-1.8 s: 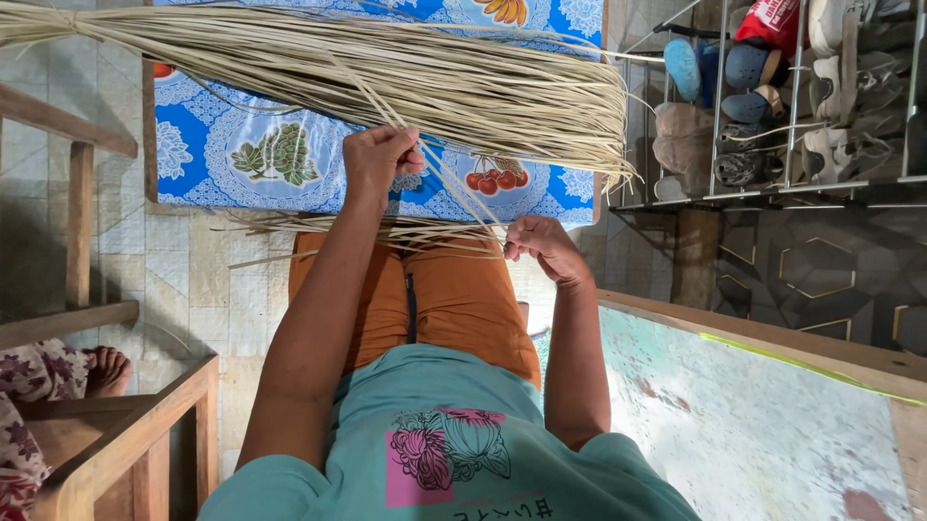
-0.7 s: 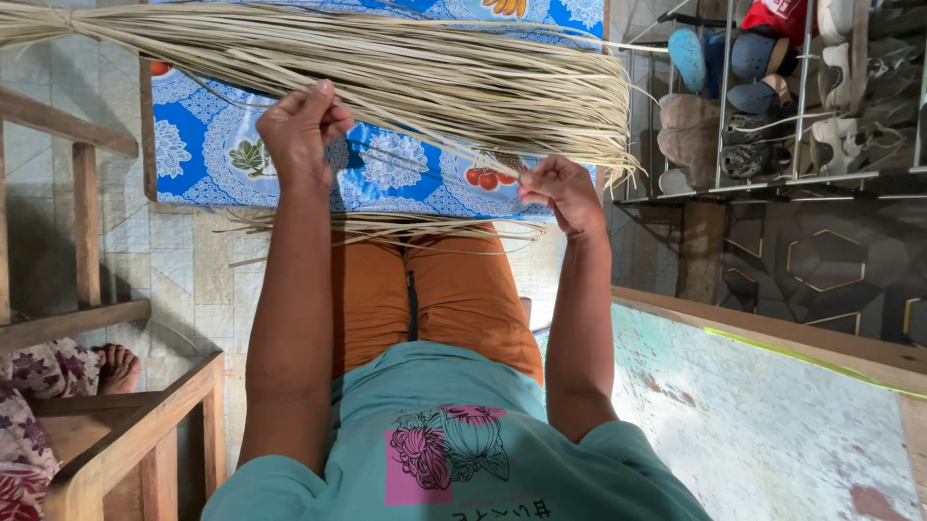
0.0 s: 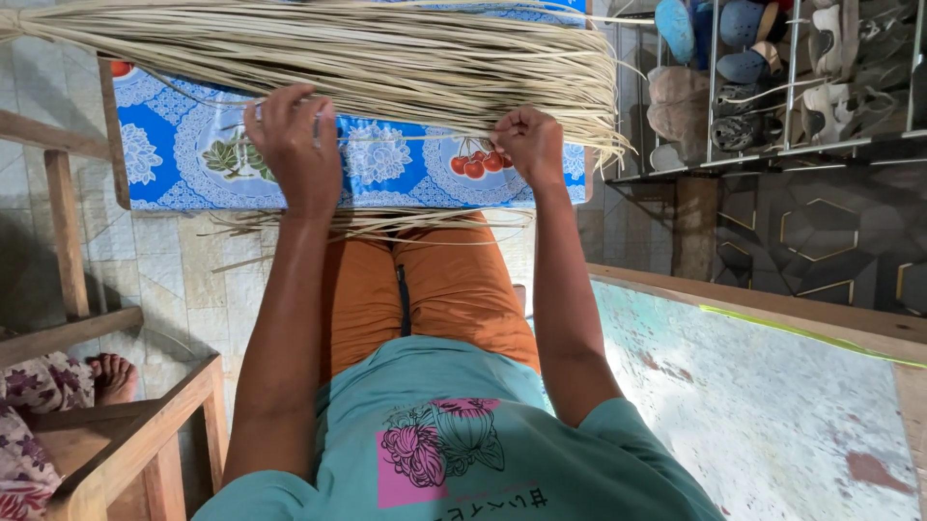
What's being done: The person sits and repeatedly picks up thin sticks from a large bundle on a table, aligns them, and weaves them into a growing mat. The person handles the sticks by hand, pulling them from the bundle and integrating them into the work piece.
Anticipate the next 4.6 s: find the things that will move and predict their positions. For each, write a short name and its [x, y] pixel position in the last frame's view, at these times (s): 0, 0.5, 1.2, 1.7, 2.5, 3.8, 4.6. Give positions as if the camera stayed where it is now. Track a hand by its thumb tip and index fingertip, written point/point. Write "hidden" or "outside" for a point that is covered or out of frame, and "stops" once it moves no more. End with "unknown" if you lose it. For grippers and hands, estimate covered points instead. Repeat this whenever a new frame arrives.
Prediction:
thin dried palm strip: [369, 139] [375, 114] [372, 132] [377, 140] [369, 145] stops
thin dried palm strip: hidden hidden hidden hidden [453, 17] [512, 117] [484, 158]
left hand: [324, 103]/[328, 103] [349, 115]/[341, 90] [411, 160]/[399, 130] [407, 150]/[392, 129] [383, 127]/[386, 115] [427, 169]/[441, 165] [474, 163]/[489, 173]
right hand: [492, 134]/[498, 131] [488, 122]/[493, 115] [497, 153]/[499, 143] [506, 88]/[509, 92] [437, 16]/[444, 16] [510, 112]/[507, 117] [512, 143]/[498, 157]

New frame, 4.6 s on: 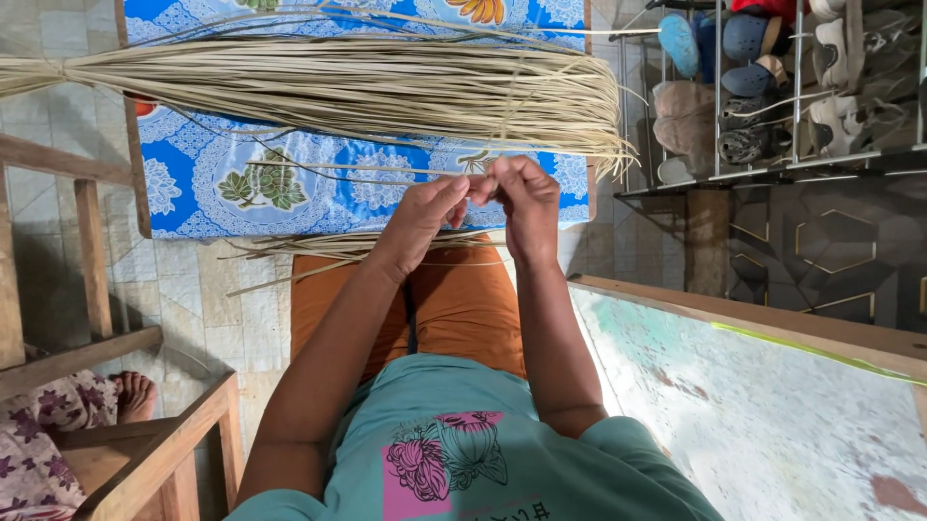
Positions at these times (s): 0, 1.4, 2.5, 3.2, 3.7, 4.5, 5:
thin dried palm strip: [475, 175] [441, 152] [418, 141] [413, 142] [277, 136] [273, 156] [297, 218]
left hand: [464, 180]/[481, 190] [476, 172]/[475, 175] [461, 163]/[461, 172] [451, 156]/[452, 164] [253, 122]/[256, 134] [184, 138]/[195, 138] [126, 184]/[111, 204]
right hand: [501, 160]/[488, 174] [480, 208]/[476, 213] [480, 199]/[474, 196] [491, 197]/[488, 197] [542, 200]/[547, 196] [544, 214]/[547, 213] [568, 231]/[584, 223]

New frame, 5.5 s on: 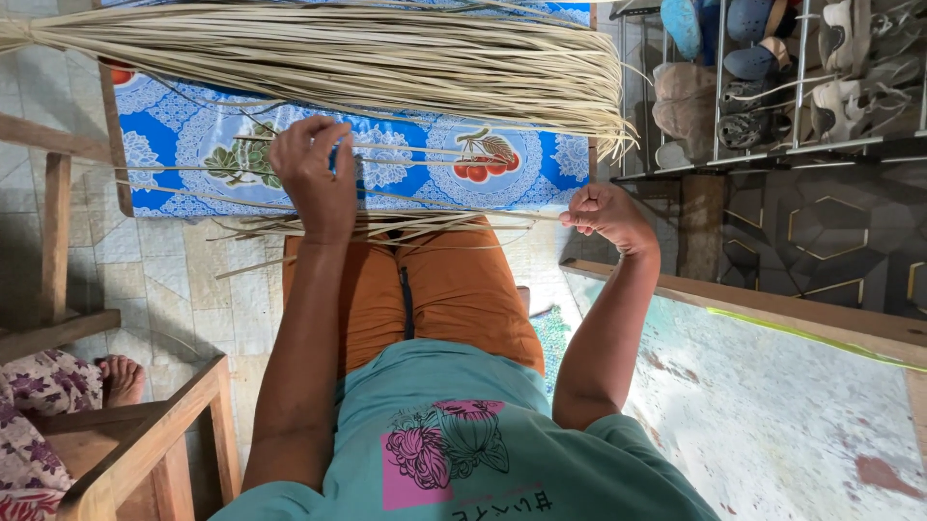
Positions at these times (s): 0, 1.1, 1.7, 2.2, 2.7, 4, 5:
thin dried palm strip: [297, 204] [264, 197] stops
thin dried palm strip: hidden [435, 115] [435, 115] [467, 105] [532, 126] [478, 189] [431, 140]
left hand: [345, 133]/[347, 130] [341, 148]/[352, 135] [341, 145]/[354, 137] [318, 144]/[340, 134] [425, 159]/[434, 156] [476, 194]/[482, 186] [436, 132]/[438, 142]
right hand: [561, 222]/[574, 210] [431, 122]/[436, 123] [436, 119]/[431, 114] [467, 92]/[465, 99] [553, 106]/[546, 112] [465, 216]/[469, 208] [517, 171]/[518, 157]

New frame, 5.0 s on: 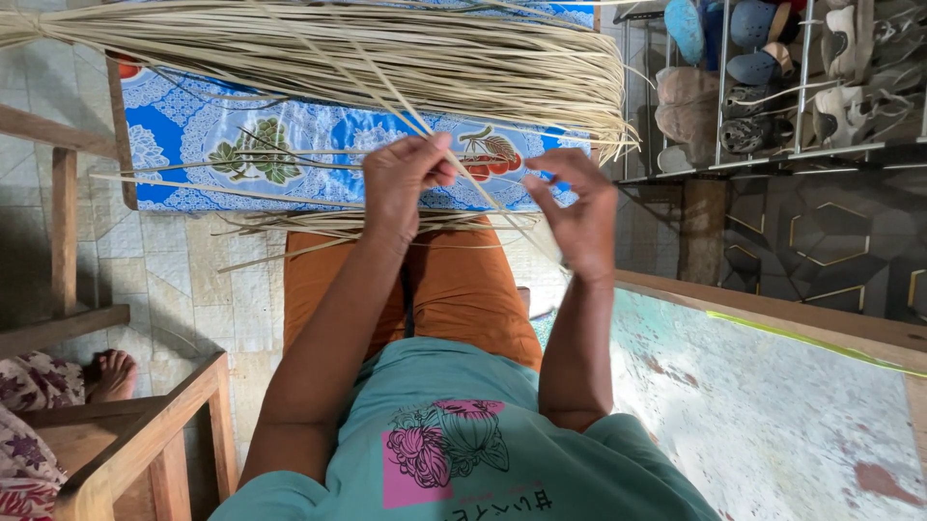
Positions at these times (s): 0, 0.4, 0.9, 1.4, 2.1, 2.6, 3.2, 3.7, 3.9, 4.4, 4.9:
thin dried palm strip: [353, 152] [353, 152] [353, 152] [353, 152] [353, 152] [353, 152] [353, 152] [353, 152] [353, 152] [353, 152] [393, 134]
thin dried palm strip: [439, 145] [392, 128] [366, 121] [355, 123] [328, 155] [325, 160] [323, 157] [335, 167] [367, 167] [353, 176] [348, 183]
left hand: [444, 137]/[446, 147] [418, 122]/[418, 132] [348, 88]/[357, 98] [301, 79]/[300, 87] [108, 126]/[121, 133] [115, 129]/[123, 137] [138, 133]/[145, 139] [137, 140]/[133, 143] [149, 130]/[65, 151] [401, 160]/[429, 134] [411, 149]/[418, 135]
right hand: [523, 177]/[525, 164] [486, 202]/[485, 211] [509, 210]/[509, 220] [531, 204]/[530, 202] [587, 190]/[580, 196] [576, 201]/[569, 200] [575, 193]/[571, 192] [581, 196]/[580, 182] [573, 197]/[574, 187] [559, 206]/[559, 176] [557, 224]/[552, 211]

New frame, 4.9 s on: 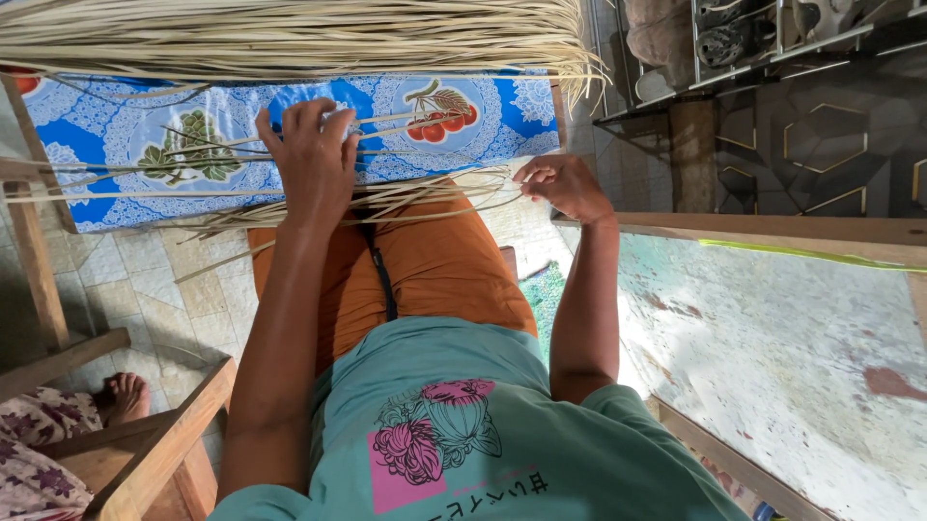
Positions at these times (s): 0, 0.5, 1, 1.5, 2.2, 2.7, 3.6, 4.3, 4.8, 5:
thin dried palm strip: [311, 127] [308, 109] [298, 104] [263, 101] stops
thin dried palm strip: [265, 192] [261, 196] [201, 200] stops
thin dried palm strip: hidden hidden hidden [343, 37] [366, 36] [513, 25] [413, 133] [366, 124] [374, 120] [375, 102]
left hand: [350, 136]/[353, 119] [344, 99]/[348, 107] [350, 115]/[350, 119] [331, 129]/[332, 124] [276, 82]/[247, 28] [278, 85]/[252, 40] [412, 117]/[410, 118] [263, 68]/[248, 62] [374, 107]/[369, 93] [356, 81]/[360, 68]
right hand: [523, 189]/[516, 176] [528, 186]/[522, 184] [454, 84]/[455, 74] [333, 36]/[342, 29] [353, 31]/[359, 40] outside/[520, 3] [453, 168]/[458, 178] [535, 167]/[537, 175] [573, 169]/[561, 182] [614, 139]/[581, 173]

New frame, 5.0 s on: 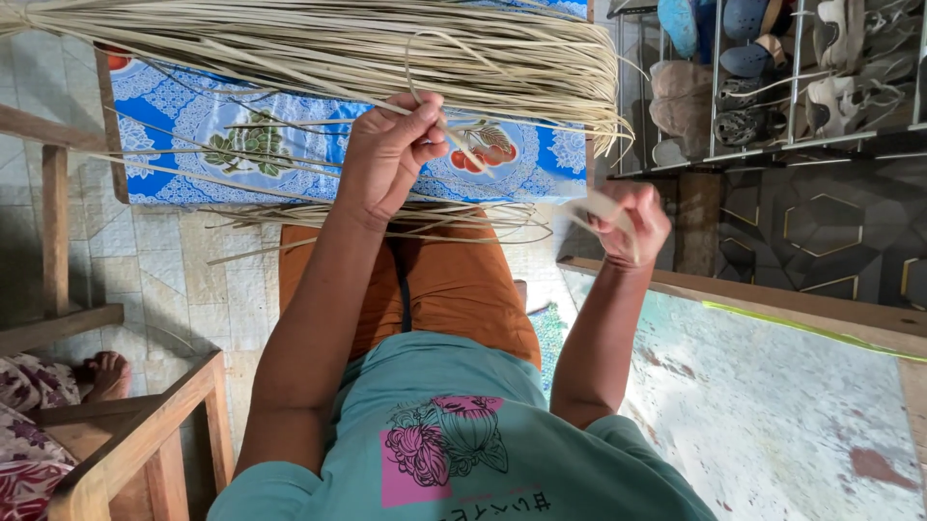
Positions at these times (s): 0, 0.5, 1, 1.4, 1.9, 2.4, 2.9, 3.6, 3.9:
thin dried palm strip: [442, 130] [462, 190] [456, 226] [472, 241] [465, 215] [482, 220] [481, 213] [487, 217] [459, 171]
left hand: [434, 110]/[438, 100] [469, 172]/[464, 170] [422, 116]/[418, 114] [434, 136]/[437, 132] [401, 104]/[402, 110] [387, 95]/[387, 98] [361, 83]/[364, 92] [417, 101]/[418, 105] [318, 68]/[314, 70]
right hand: [648, 195]/[614, 221] [467, 206]/[468, 227] [474, 238]/[469, 252] [493, 151]/[526, 122] [481, 209]/[483, 217] [515, 231]/[519, 242] [526, 237]/[524, 252] [472, 170]/[462, 126] [477, 184]/[463, 196]

